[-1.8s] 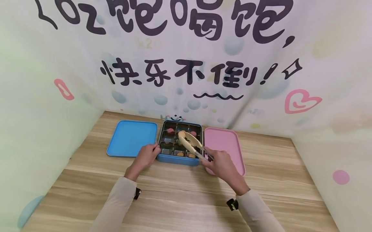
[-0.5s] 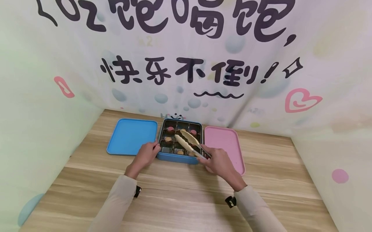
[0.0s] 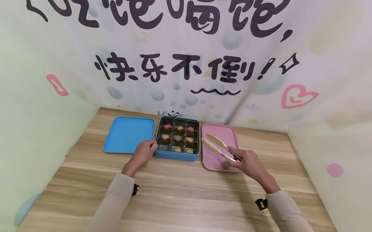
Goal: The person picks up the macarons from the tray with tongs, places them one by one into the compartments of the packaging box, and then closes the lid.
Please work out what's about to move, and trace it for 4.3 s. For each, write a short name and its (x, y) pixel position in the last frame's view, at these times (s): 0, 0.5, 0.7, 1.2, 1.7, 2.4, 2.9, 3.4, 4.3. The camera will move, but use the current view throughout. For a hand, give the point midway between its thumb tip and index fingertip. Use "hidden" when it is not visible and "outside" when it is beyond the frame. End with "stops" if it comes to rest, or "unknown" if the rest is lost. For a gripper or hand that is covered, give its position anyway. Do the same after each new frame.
cream-tipped metal tongs: (221, 149) (245, 167) (246, 169) (246, 166) (237, 158) (211, 150) (195, 148) (184, 148) (180, 147)
green macaron: (226, 165) (226, 165) (226, 165) (227, 158) (220, 147) (196, 139) (179, 139) (168, 140) (164, 148)
right hand: (226, 154) (249, 169) (252, 171) (250, 169) (242, 163) (217, 155) (201, 154) (190, 153) (187, 152)

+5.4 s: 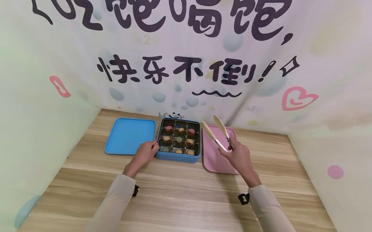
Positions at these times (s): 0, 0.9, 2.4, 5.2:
cream-tipped metal tongs: (221, 137) (256, 144) (262, 159) (262, 159)
blue box lid: (131, 136) (131, 136) (131, 136) (134, 125)
left hand: (157, 142) (157, 149) (143, 134) (109, 127)
right hand: (222, 143) (253, 151) (224, 132) (159, 131)

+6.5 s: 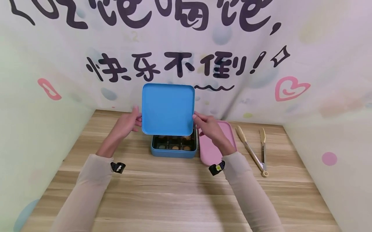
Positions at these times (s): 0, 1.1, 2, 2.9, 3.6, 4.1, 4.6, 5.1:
blue box lid: (168, 110) (176, 108) (174, 119) (175, 126) (175, 127) (173, 126) (173, 128) (173, 132)
left hand: (140, 112) (148, 106) (157, 117) (159, 126) (159, 130) (158, 129) (158, 131) (158, 141)
right hand: (192, 114) (202, 110) (196, 120) (195, 127) (186, 136) (184, 135) (184, 136) (184, 142)

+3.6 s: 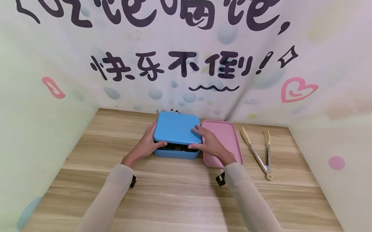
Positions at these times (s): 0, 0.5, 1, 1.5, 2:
left hand: (162, 130) (161, 129) (161, 131) (161, 141) (162, 140)
right hand: (190, 137) (187, 135) (188, 136) (187, 143) (190, 146)

